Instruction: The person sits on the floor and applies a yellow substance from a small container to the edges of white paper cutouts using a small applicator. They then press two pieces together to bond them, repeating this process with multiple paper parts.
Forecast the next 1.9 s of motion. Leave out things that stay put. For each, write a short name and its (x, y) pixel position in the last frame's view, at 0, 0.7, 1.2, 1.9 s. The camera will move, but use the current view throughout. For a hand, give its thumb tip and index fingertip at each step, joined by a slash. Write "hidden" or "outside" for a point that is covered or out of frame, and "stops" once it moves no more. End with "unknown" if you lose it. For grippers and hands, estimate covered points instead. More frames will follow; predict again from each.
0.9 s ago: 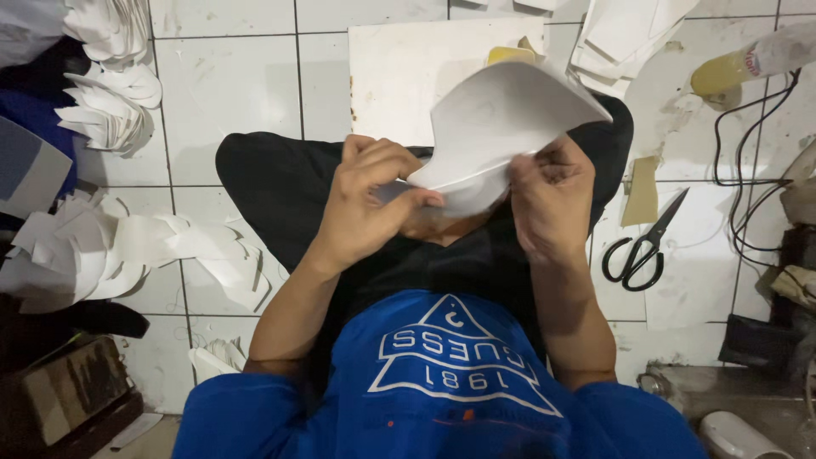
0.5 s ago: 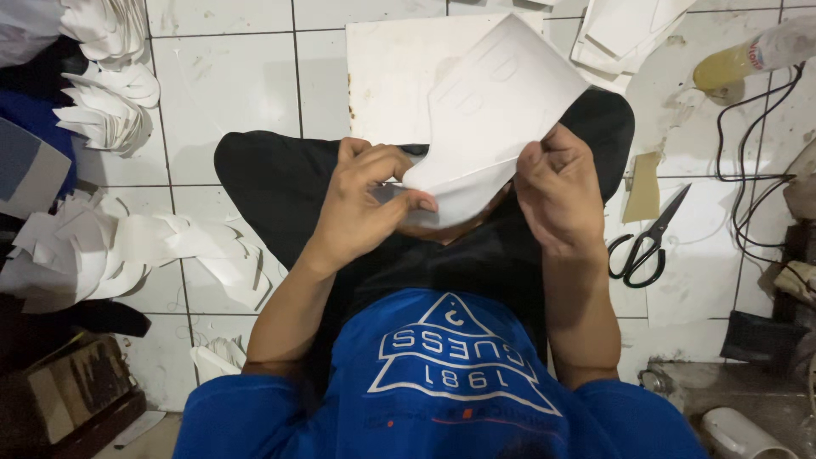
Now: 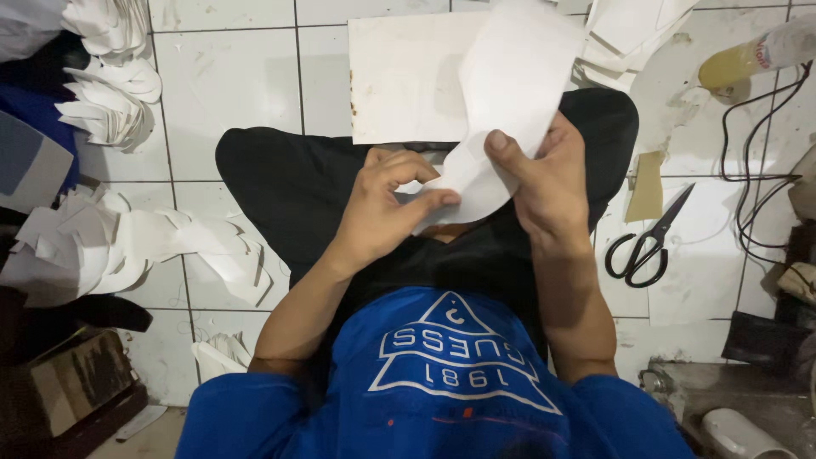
curved white paper cutouts joined together: (506, 112) (445, 149) (428, 144) (437, 122)
left hand: (459, 197)/(436, 195) (445, 172)/(429, 164) (432, 150)/(420, 156) (432, 158)/(416, 165)
right hand: (494, 132)/(508, 107) (426, 182)/(448, 157) (449, 182)/(457, 173) (449, 214)/(461, 161)

